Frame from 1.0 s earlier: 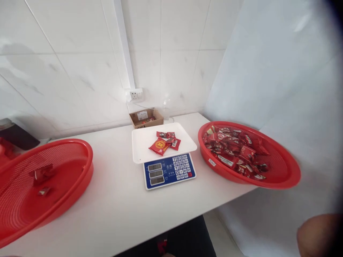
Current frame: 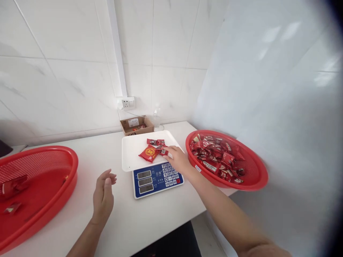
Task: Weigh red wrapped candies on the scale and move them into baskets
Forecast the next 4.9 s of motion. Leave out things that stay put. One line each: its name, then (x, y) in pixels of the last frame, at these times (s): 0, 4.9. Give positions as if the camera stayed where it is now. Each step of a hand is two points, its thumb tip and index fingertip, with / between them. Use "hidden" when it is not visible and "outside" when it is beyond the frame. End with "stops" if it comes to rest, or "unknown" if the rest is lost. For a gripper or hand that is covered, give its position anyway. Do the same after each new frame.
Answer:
right hand: (166, 154)/(163, 148) (217, 153)/(214, 151)

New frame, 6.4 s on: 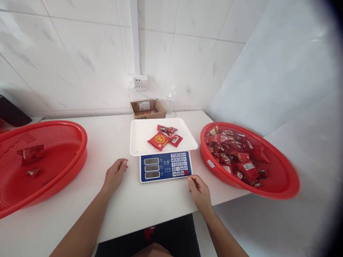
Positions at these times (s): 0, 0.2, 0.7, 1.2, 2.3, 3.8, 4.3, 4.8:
small red wrapped candy: (171, 130) (171, 130) (171, 130) (171, 130) (191, 129) hidden hidden hidden
right hand: (188, 178)/(187, 181) (189, 177)/(188, 183) (189, 177)/(187, 184) (188, 177)/(187, 185) (197, 123)/(192, 123) (242, 163)/(239, 154) (247, 171)/(244, 162) (242, 170)/(241, 165)

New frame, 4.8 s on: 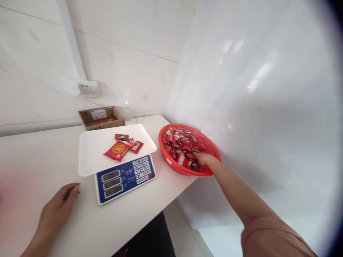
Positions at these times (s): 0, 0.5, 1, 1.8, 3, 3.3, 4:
small red wrapped candy: hidden hidden (166, 132) (130, 136) stops
right hand: (192, 160)/(191, 156) (188, 148)/(188, 144) (164, 133)/(162, 133) (158, 173)/(158, 170) stops

